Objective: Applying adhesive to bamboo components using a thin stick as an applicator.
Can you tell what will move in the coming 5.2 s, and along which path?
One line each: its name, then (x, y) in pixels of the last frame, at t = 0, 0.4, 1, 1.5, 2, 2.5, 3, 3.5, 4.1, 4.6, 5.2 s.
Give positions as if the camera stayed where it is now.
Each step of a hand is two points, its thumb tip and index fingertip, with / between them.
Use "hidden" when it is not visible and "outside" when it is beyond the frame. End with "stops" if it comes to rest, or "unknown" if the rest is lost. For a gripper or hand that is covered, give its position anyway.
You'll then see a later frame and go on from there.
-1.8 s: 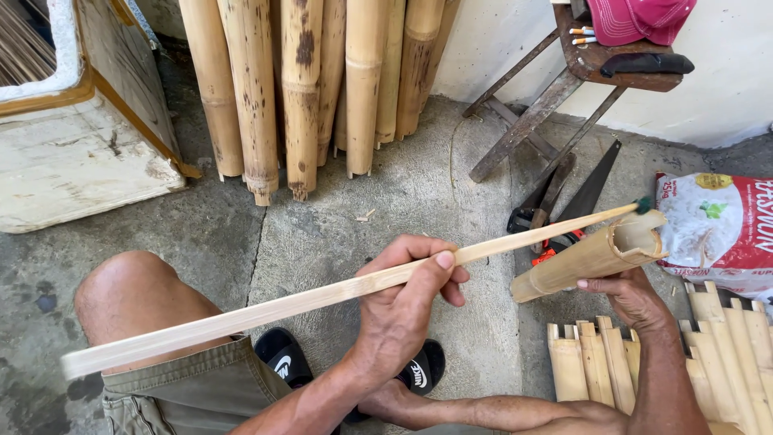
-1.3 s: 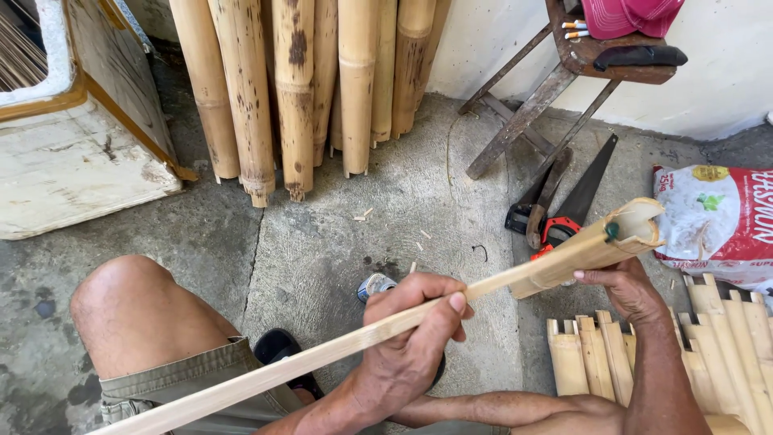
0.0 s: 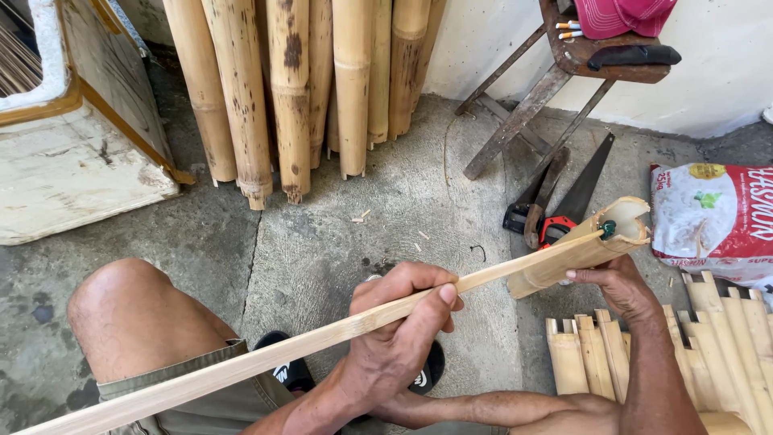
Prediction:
long thin bamboo stick with green swab tip: (356, 326) (355, 309) (170, 289) (173, 286) (240, 245) (398, 253) (300, 255) (245, 256) (203, 263) (191, 256) (448, 344)
notched bamboo tube: (580, 253) (554, 250) (609, 247) (605, 251) (580, 258) (530, 259) (519, 269) (510, 267) (508, 266) (503, 268) (529, 278)
left hand: (447, 288)/(454, 291) (443, 280)/(451, 278) (235, 256)/(240, 248) (240, 263)/(252, 258) (351, 269)/(356, 272) (404, 278)/(400, 281) (357, 268)/(361, 267) (309, 261)/(317, 264) (271, 260)/(280, 263) (281, 248)/(291, 251) (470, 309)/(468, 294)
right hand: (567, 279)/(573, 235) (535, 278)/(547, 241) (640, 227)/(635, 228) (636, 235)/(609, 224) (591, 244)/(564, 244) (556, 254)/(539, 251) (543, 254)/(529, 262) (537, 256)/(520, 264) (535, 258)/(518, 266) (526, 255)/(510, 261) (539, 246)/(522, 249)

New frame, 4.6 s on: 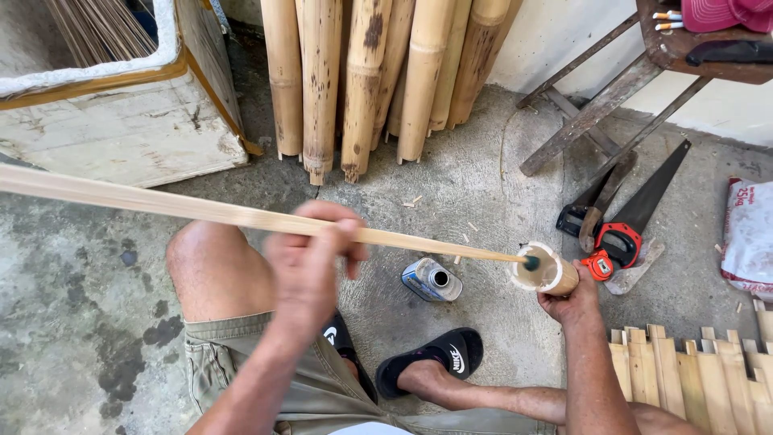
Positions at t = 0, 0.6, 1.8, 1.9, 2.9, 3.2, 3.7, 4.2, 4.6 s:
long thin bamboo stick with green swab tip: (272, 222) (512, 340) (511, 332) (508, 336) (503, 338) (393, 288) (421, 281) (286, 232) (260, 251)
notched bamboo tube: (550, 272) (578, 286) (576, 275) (574, 274) (573, 275) (581, 280) (574, 278) (571, 270) (576, 273)
left hand: (353, 224)/(362, 229) (540, 308)/(540, 292) (539, 301)/(537, 288) (539, 303)/(533, 295) (524, 313)/(515, 309) (508, 296)/(510, 300) (500, 279)/(509, 282) (343, 228)/(353, 229) (371, 253)/(384, 257)
right hand: (578, 261)/(558, 267) (594, 254)/(574, 255) (596, 252)/(574, 251) (597, 252)/(575, 251) (596, 250)/(567, 253) (603, 255)/(570, 254) (602, 257)/(585, 251) (602, 264)/(577, 251) (609, 267)/(585, 258)

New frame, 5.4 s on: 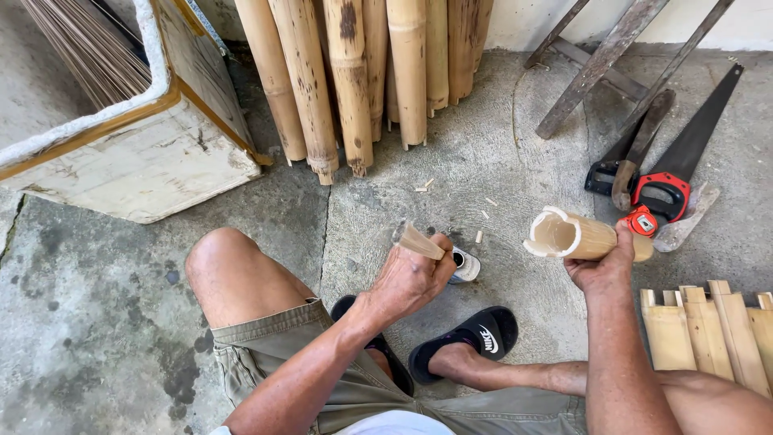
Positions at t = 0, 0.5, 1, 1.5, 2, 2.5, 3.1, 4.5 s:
long thin bamboo stick with green swab tip: (423, 245) (326, 254) (288, 254) (256, 256) (276, 255) (279, 264) (290, 289) (244, 294)
notched bamboo tube: (589, 238) (583, 245) (589, 251) (588, 249) (587, 246) (583, 244) (585, 243) (586, 220)
left hand: (447, 259)/(444, 256) (398, 253)/(403, 252) (373, 249)/(379, 251) (346, 246)/(356, 245) (372, 229)/(382, 224) (375, 231)/(385, 227) (389, 251)/(400, 246) (307, 271)/(318, 264)
right hand: (627, 222)/(594, 224) (597, 220)/(581, 230) (600, 225)/(586, 239) (602, 225)/(585, 238) (603, 222)/(582, 233) (602, 220)/(581, 232) (607, 222)/(583, 228) (623, 222)/(582, 216)

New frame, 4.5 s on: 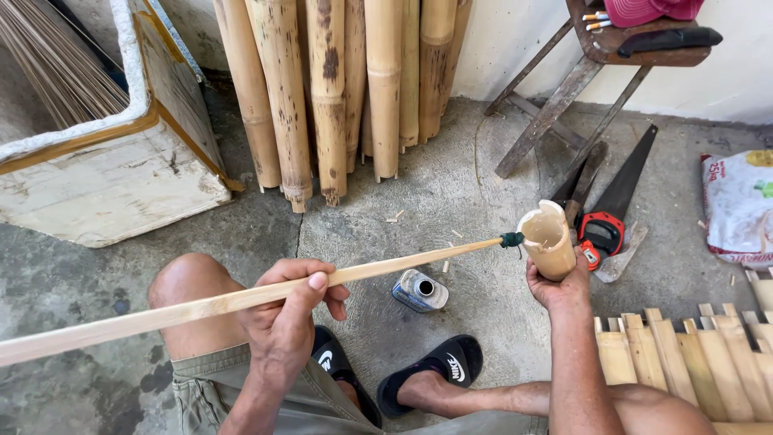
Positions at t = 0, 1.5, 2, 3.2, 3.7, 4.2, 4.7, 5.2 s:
long thin bamboo stick with green swab tip: (254, 297) (257, 232) (259, 261) (245, 273) (251, 287) (354, 326) (424, 331) (410, 319)
notched bamboo tube: (551, 244) (555, 246) (555, 243) (566, 243) (549, 246) (550, 248) (547, 264) (550, 266)
left hand: (315, 276)/(325, 271) (339, 214)/(352, 211) (349, 240)/(359, 240) (312, 256)/(324, 252) (352, 267)/(364, 269) (444, 280)/(448, 270) (464, 289)/(461, 285) (466, 289)/(464, 285)
right hand: (582, 247)/(547, 241) (570, 245)/(538, 246) (569, 243)/(536, 245) (574, 242)/(539, 244) (576, 236)/(546, 233) (562, 236)/(537, 238) (569, 235)/(540, 240) (573, 235)/(540, 241)

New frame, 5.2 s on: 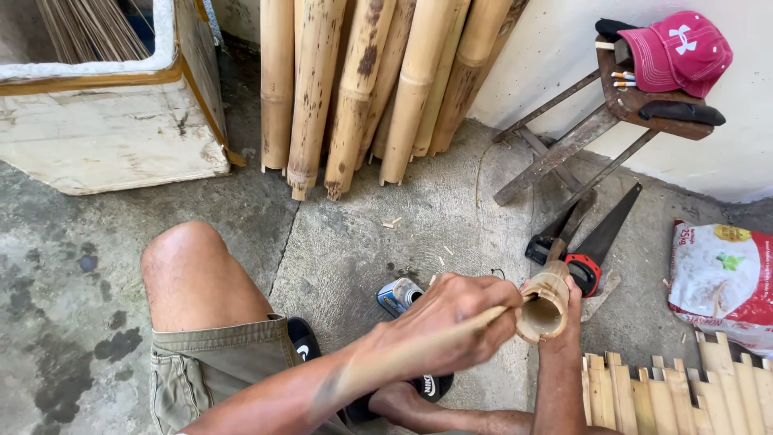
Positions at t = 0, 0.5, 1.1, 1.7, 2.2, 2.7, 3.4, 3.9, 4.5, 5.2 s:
long thin bamboo stick with green swab tip: (447, 338) (437, 295) (370, 251) (366, 210) hidden hidden (272, 192) (226, 238) (219, 194) (397, 222)
notched bamboo tube: (545, 300) (553, 295) (579, 286) (682, 426) outside outside hidden hidden hidden hidden
notched bamboo tube: (414, 82) (414, 82) (414, 82) (414, 82) (414, 82) (414, 82) (414, 82) (435, 84) (528, 138) (604, 252)
left hand: (511, 318)/(510, 313) (516, 306)/(524, 304) (481, 276)/(493, 277) (335, 208)/(340, 211) unknown
right hand: (572, 275)/(539, 274) (573, 271)/(542, 267) (622, 276)/(596, 263) (679, 407)/outside outside (642, 427)/outside (644, 270)/(658, 270) (432, 69)/(476, 58) (523, 132)/(559, 114) (592, 262)/(609, 244)

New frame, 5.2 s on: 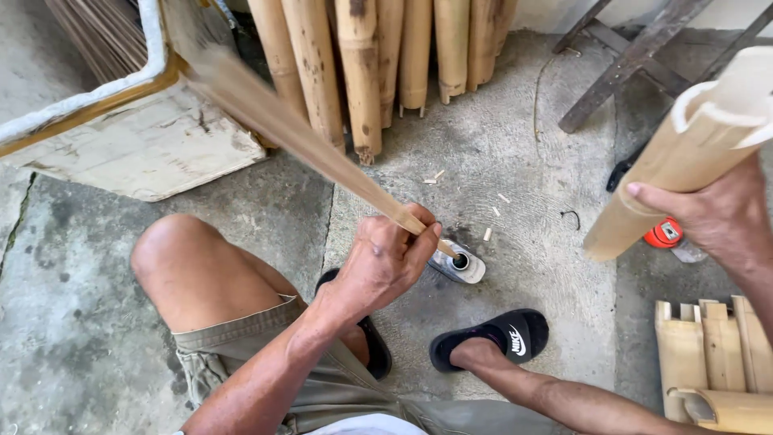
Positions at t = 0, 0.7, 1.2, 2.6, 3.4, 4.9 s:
long thin bamboo stick with green swab tip: (350, 179) (376, 218) (334, 223) (269, 210) (438, 323) (340, 299)
notched bamboo tube: (670, 169) (634, 195) (594, 207) (585, 246) (613, 278) (590, 249)
left hand: (437, 227)/(434, 233) (443, 239)/(443, 238) (414, 236)/(416, 238) (365, 212)/(376, 214) (544, 297)/(550, 286) (506, 266)/(497, 274)
right hand: (639, 186)/(668, 158) (588, 229)/(633, 174) (574, 246)/(611, 182) (566, 281)/(583, 216) (588, 297)/(594, 237) (566, 282)/(585, 221)

